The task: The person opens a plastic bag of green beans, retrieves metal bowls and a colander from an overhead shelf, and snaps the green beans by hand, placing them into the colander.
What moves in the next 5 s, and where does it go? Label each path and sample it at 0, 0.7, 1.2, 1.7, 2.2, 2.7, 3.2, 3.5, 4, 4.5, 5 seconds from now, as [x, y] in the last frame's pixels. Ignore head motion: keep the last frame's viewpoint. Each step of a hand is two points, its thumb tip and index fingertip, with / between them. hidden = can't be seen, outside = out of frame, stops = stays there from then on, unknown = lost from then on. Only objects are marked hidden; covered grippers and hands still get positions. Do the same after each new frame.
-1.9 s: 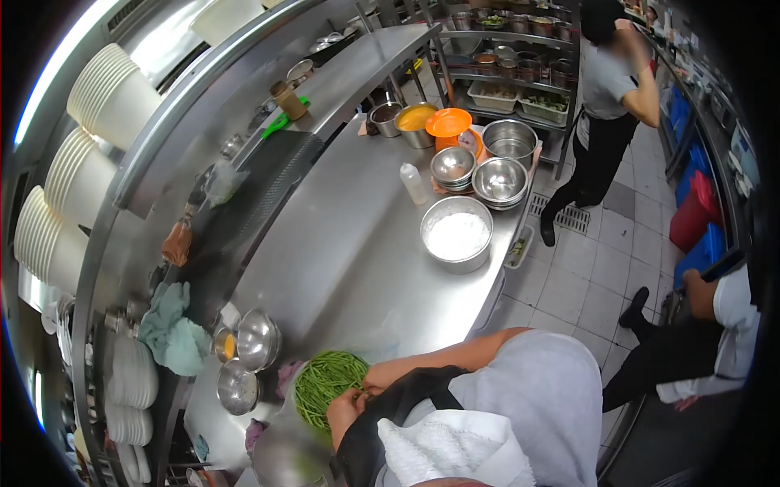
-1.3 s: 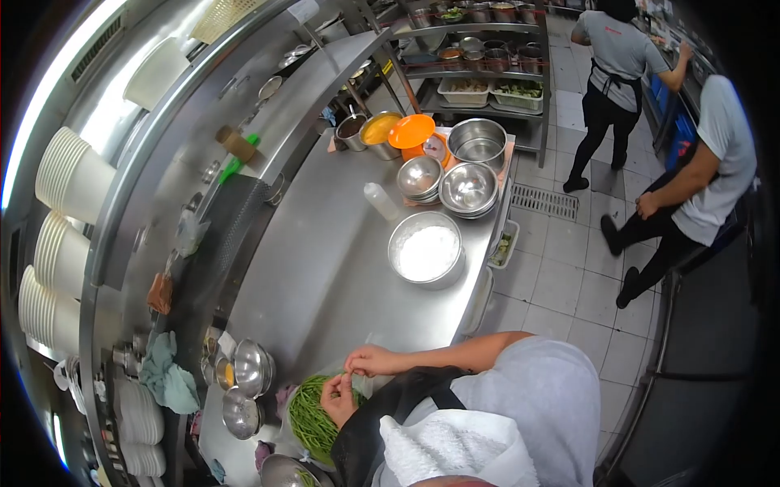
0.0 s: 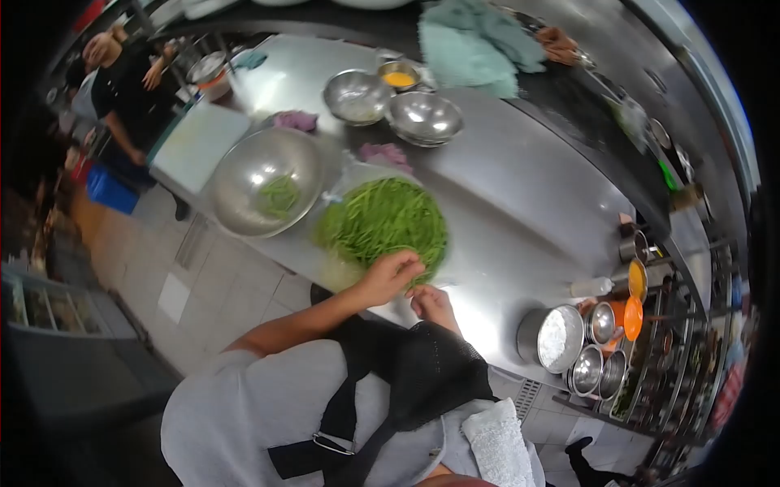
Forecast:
green bean: hidden hidden hidden hidden [346, 207] [397, 217] [411, 233] [387, 225] [376, 231] [373, 242] hidden
left hand: [420, 262]/[415, 264] [349, 169]/[348, 171] [310, 158]/[303, 141] [355, 212]/[349, 203] [348, 210]/[346, 205] [387, 214]/[388, 207] [409, 228]/[414, 226] [391, 202]/[398, 202] [379, 206]/[384, 206] [376, 209]/[377, 213] [388, 195]/[387, 187]
right hand: [419, 290]/[409, 293] [382, 235]/[377, 244] [409, 251]/[403, 252] [401, 235]/[395, 241] [413, 230]/[404, 234] [413, 224]/[411, 220] [416, 238]/[418, 235] [439, 233]/[430, 234] [382, 244]/[371, 246] [379, 248]/[371, 248] [420, 241]/[413, 243]

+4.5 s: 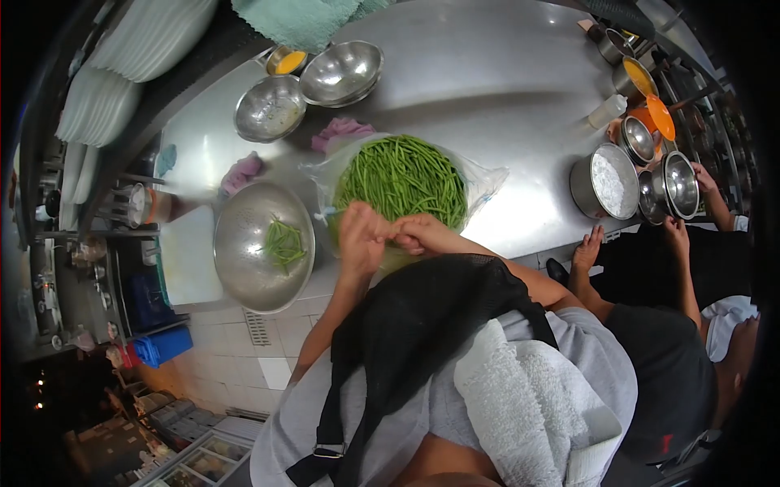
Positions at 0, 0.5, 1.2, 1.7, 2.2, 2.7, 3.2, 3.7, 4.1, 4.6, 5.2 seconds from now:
green bean: hidden [366, 178] [400, 233] [375, 218] hidden hidden hidden hidden hidden hidden hidden
green bean: hidden hidden hidden hidden hidden [368, 212] [400, 235] [350, 210] [379, 224] hidden hidden
left hand: [365, 203]/[369, 206] [367, 173]/[359, 166] [396, 234]/[392, 229] [372, 203]/[372, 199] [343, 213]/[346, 207] [374, 207]/[369, 202] [393, 236]/[396, 229] [335, 196]/[341, 193] [360, 204]/[363, 205] [356, 192]/[356, 189] [362, 229]/[354, 226]
right hand: [398, 230]/[391, 235] [428, 194]/[424, 201] [406, 234]/[404, 231] [411, 198]/[406, 208] [407, 208]/[401, 214] [415, 199]/[412, 209] [409, 230]/[409, 234] [413, 201]/[403, 208] [396, 226]/[391, 233] [418, 202]/[414, 208] [407, 195]/[399, 209]

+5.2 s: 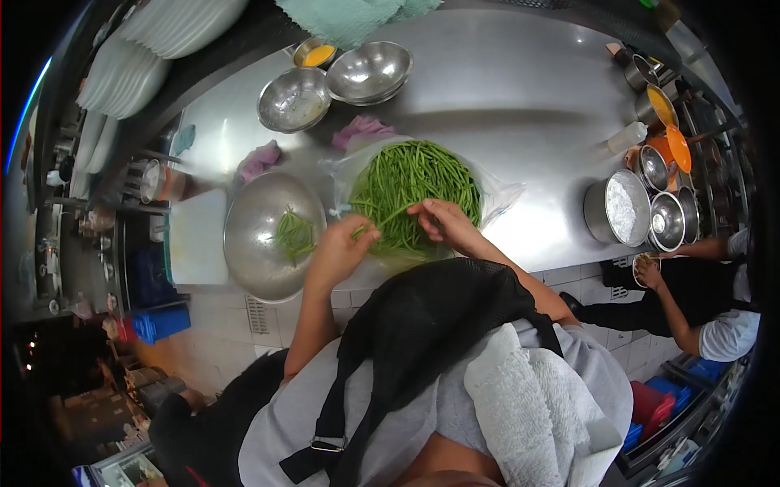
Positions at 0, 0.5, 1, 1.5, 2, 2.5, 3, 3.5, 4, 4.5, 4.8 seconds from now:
green bean: [389, 219] [404, 232] [363, 213] [399, 225] [290, 219] hidden hidden hidden hidden hidden hidden
green bean: hidden hidden hidden hidden hidden hidden [414, 245] [402, 222] [408, 233] hidden hidden
left hand: [377, 230]/[370, 227] [404, 236]/[399, 230] [371, 205]/[378, 209] [381, 218]/[383, 217] [303, 206]/[289, 196] [411, 172]/[408, 167] [408, 247]/[407, 242] [388, 207]/[388, 202] [400, 220]/[400, 215] [435, 214]/[431, 206] [426, 208]/[420, 204]
right hand: [425, 202]/[415, 214] [411, 230]/[412, 230] [432, 206]/[425, 210] [419, 214]/[412, 221] [440, 200]/[433, 204] [453, 200]/[445, 213] [420, 244]/[419, 248] [427, 217]/[417, 224] [420, 230]/[413, 232] [468, 189]/[462, 194] [467, 193]/[457, 196]

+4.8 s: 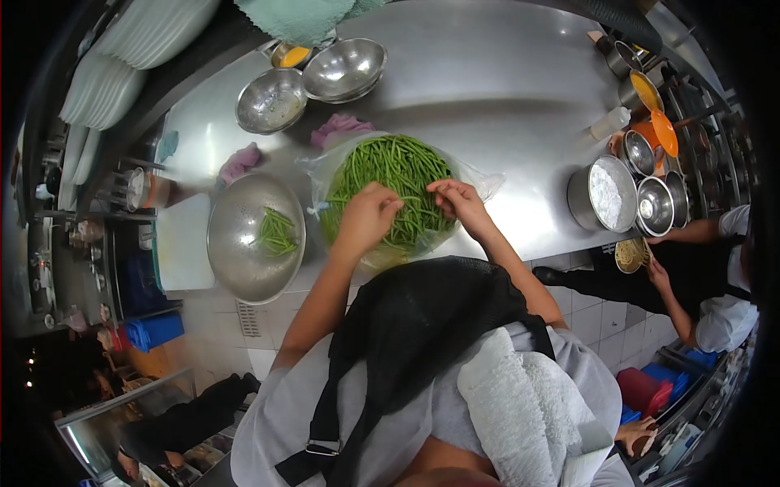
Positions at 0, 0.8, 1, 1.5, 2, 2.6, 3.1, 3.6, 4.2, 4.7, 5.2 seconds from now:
green bean: [412, 198] [381, 215] [379, 218] [306, 220] hidden hidden hidden hidden hidden hidden hidden
green bean: hidden hidden hidden hidden [379, 221] [386, 234] [380, 239] [357, 223] [342, 234] hidden hidden
green bean: hidden hidden hidden hidden hidden hidden hidden hidden hidden [383, 207] [439, 261]
left hand: [400, 201]/[394, 198] [374, 201]/[375, 194] [371, 199]/[370, 191] [312, 215]/[310, 207] [365, 224]/[366, 215] [378, 237]/[381, 231] [375, 234]/[377, 231] [324, 206]/[330, 204] [329, 200]/[336, 201] [386, 203]/[376, 199] [428, 272]/[421, 267]
right hand: [442, 184]/[432, 188] [406, 198]/[401, 206] [390, 214]/[389, 225] [425, 182]/[422, 185] [397, 208]/[393, 217] [394, 232]/[396, 230] [397, 227]/[396, 229] [390, 218]/[381, 228] [443, 176]/[435, 175] [446, 213]/[439, 223] [463, 247]/[452, 243]

